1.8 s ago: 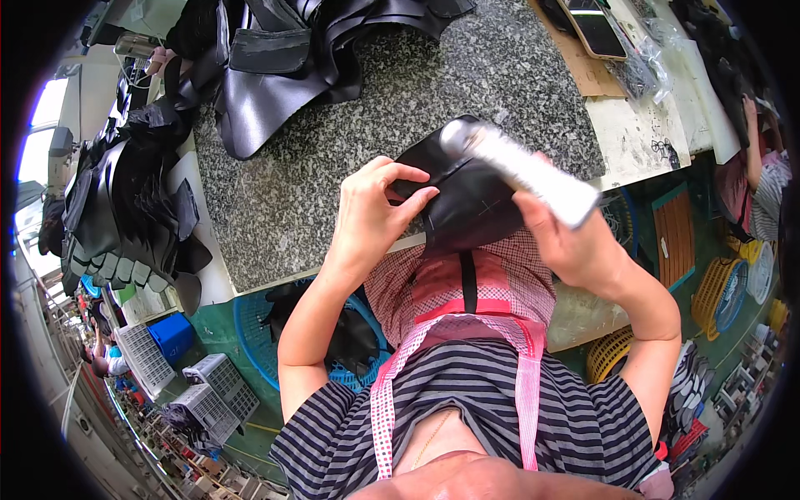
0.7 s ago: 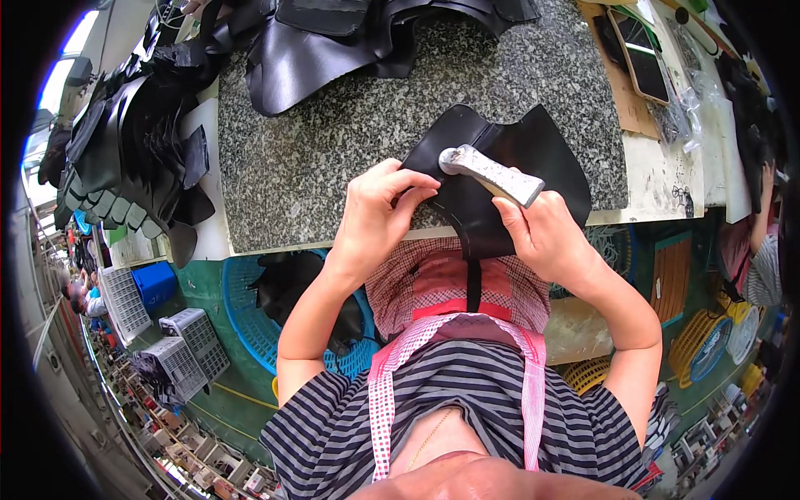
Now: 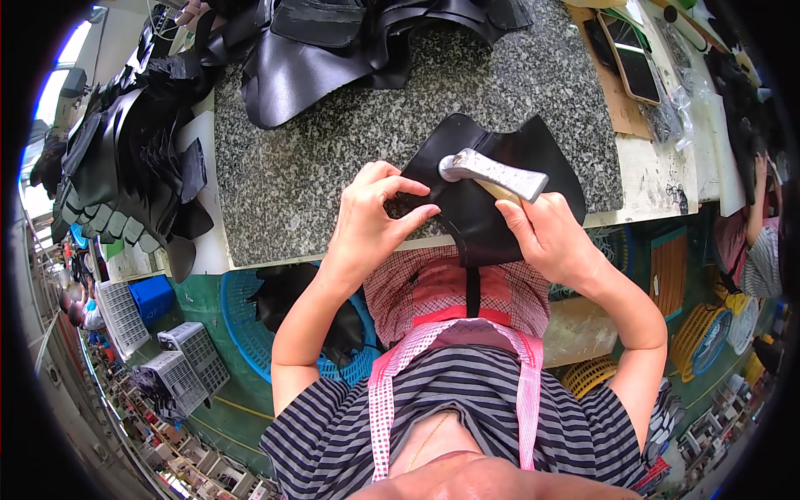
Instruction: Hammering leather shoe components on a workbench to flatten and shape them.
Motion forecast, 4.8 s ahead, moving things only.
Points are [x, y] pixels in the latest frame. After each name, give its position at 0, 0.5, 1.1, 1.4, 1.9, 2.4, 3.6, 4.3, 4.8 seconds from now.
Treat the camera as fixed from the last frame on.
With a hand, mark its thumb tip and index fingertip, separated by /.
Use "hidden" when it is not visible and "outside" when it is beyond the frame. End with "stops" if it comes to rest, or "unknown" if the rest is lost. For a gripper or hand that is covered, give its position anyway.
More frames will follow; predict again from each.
metal hammer with wooden handle: [498, 176] [510, 197] [475, 219] [505, 206] [480, 197] [572, 124] [340, 222] [617, 398] [635, 396]
black leather shoe upper: [495, 191] [488, 191] [496, 184] [490, 189] [493, 184] [508, 196] [332, 307] hidden hidden
black leather shoe upper: hidden hidden hidden hidden hidden hidden hidden [308, 72] [282, 25]
left hand: [433, 212]/[421, 188] [432, 211]/[420, 185] [434, 212]/[417, 178] [438, 219]/[421, 170] [444, 219]/[420, 165] [479, 175]/[448, 99] [290, 299]/[310, 291] [312, 91]/[294, 64] [203, 5]/[193, 8]
right hand: [504, 210]/[502, 197] [507, 223]/[521, 209] [488, 237]/[500, 223] [499, 234]/[504, 214] [496, 224]/[503, 211] [531, 177]/[546, 131] [341, 277]/[357, 253] unknown

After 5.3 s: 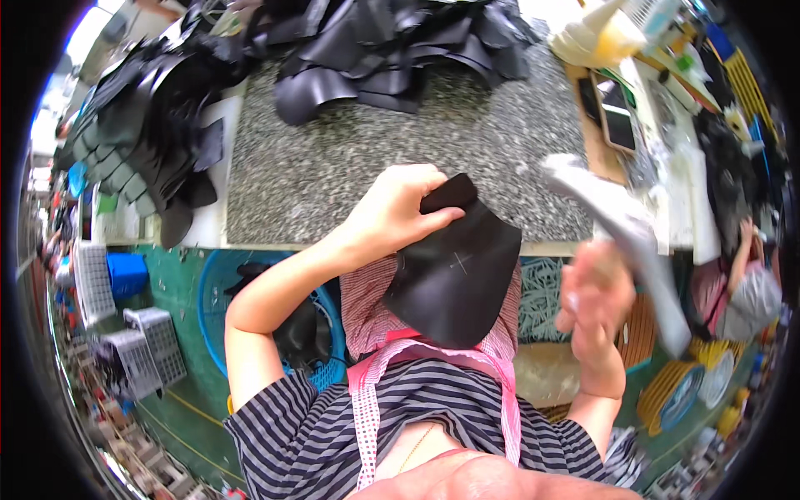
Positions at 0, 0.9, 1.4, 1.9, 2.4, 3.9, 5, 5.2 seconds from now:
metal hammer with wooden handle: [615, 231] [524, 229] [524, 226] [520, 193] [512, 191] [532, 202] [544, 203] [509, 212]
black leather shoe upper: [455, 265] [461, 236] [463, 233] [463, 233] [460, 233] [485, 231] [482, 229] [477, 229]
left hand: [458, 217]/[447, 195] [456, 212]/[447, 195] [458, 208]/[458, 193] [457, 207]/[454, 190] [439, 218]/[433, 201] [457, 223]/[452, 211] [450, 222]/[451, 204] [450, 223]/[451, 203]
right hand: [572, 293]/[563, 273] [528, 248]/[520, 241] [531, 247]/[527, 241] [527, 212]/[530, 215] [519, 214]/[524, 216] [524, 229]/[534, 227] [539, 226]/[537, 212] [518, 236]/[527, 234]

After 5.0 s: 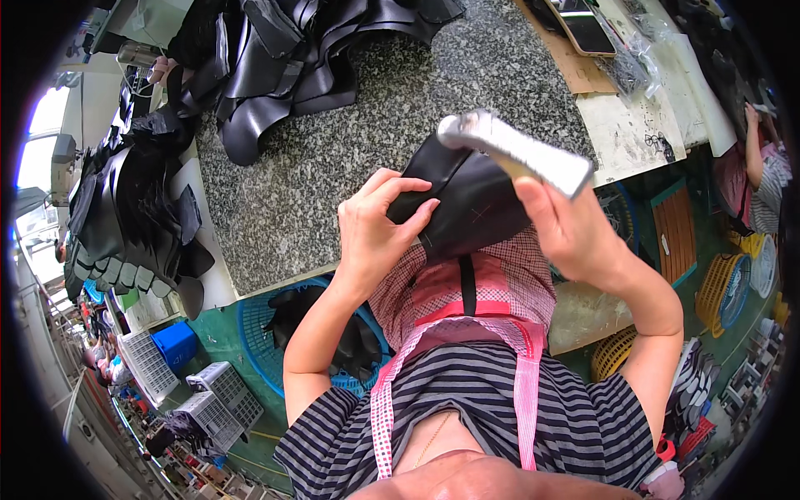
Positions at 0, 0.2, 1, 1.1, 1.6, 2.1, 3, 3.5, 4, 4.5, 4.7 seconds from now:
metal hammer with wooden handle: [515, 152] [484, 172] [510, 166] [511, 164] [495, 182] [501, 180] [481, 178] [505, 147] [477, 177] [475, 174] [477, 170]
black leather shoe upper: [465, 197] [459, 199] [492, 183] [493, 182] [495, 180] [489, 184] [487, 182] [463, 187] [474, 172] stops
left hand: [429, 202]/[422, 184] [430, 203]/[422, 182] [450, 191]/[442, 171] [448, 190]/[441, 170] [448, 193]/[438, 168] [433, 194]/[438, 185] [436, 185]/[430, 168] [421, 204]/[409, 193] [420, 204]/[413, 186] [415, 203]/[400, 183] [416, 203]/[399, 179]
right hand: [518, 182]/[512, 165] [502, 196]/[513, 189] [518, 189]/[521, 182] [518, 187]/[521, 180] [516, 200]/[526, 193] [511, 204]/[521, 197] [502, 198]/[514, 193] [501, 176]/[509, 166] [488, 196]/[489, 190] stops

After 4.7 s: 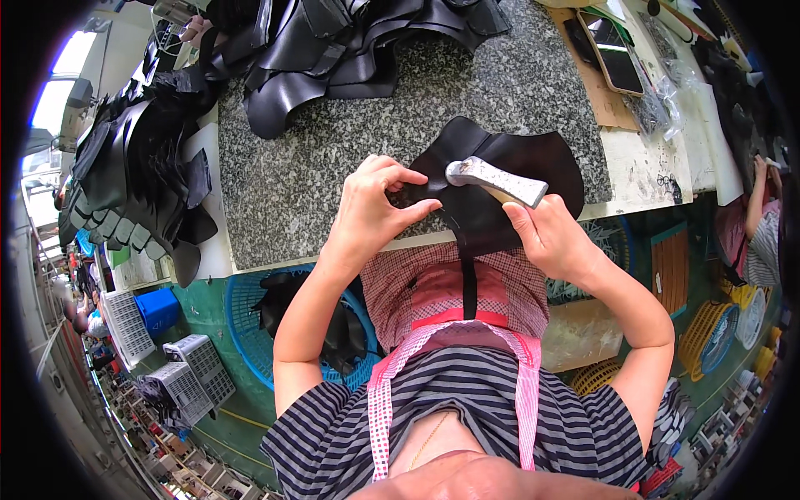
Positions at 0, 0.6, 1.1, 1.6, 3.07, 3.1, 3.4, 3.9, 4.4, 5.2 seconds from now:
metal hammer with wooden handle: [499, 182] [504, 214] [504, 215] [517, 161] [472, 203] [471, 200] [456, 207] [456, 198] [563, 149] [375, 186]
black leather shoe upper: [495, 185] [494, 184] [492, 183] [485, 187] [492, 180] [491, 180] [492, 179] [494, 180] [487, 198] [342, 279]
left hand: [434, 205]/[421, 179] [431, 182]/[433, 169] [432, 195]/[430, 171] [434, 197]/[431, 166] [438, 211]/[429, 162] [439, 212]/[429, 159] [442, 210]/[430, 153] [444, 212]/[428, 148] [476, 176]/[452, 155] [294, 290]/[312, 268]
right hand: [508, 205]/[506, 201] [516, 236]/[519, 220] [515, 237]/[518, 223] [518, 186]/[530, 182] [485, 223]/[493, 213] [485, 221]/[494, 212] [475, 221]/[484, 212] [479, 213]/[495, 206] [527, 191]/[540, 179] [371, 231]/[390, 224]

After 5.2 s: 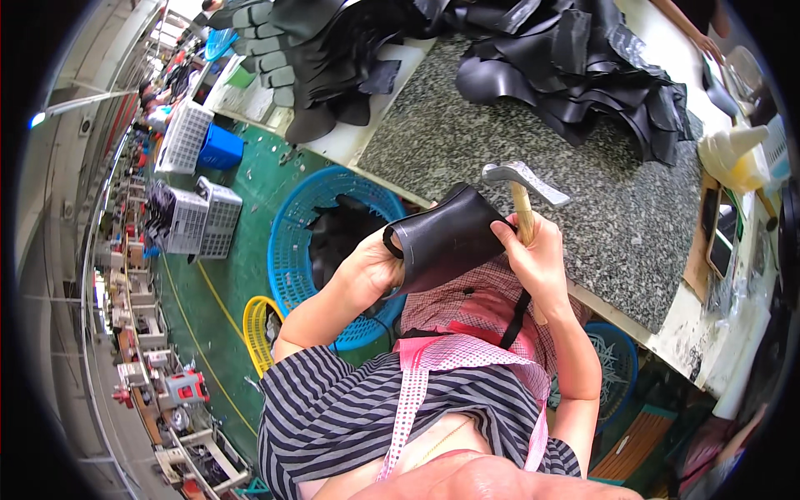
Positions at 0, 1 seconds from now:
metal hammer with wooden handle: [521, 196] [465, 208]
black leather shoe upper: [448, 237] [415, 265]
left hand: [409, 215]/[437, 211] [389, 261]/[417, 257]
right hand: [494, 224]/[508, 231] [435, 246]/[432, 221]

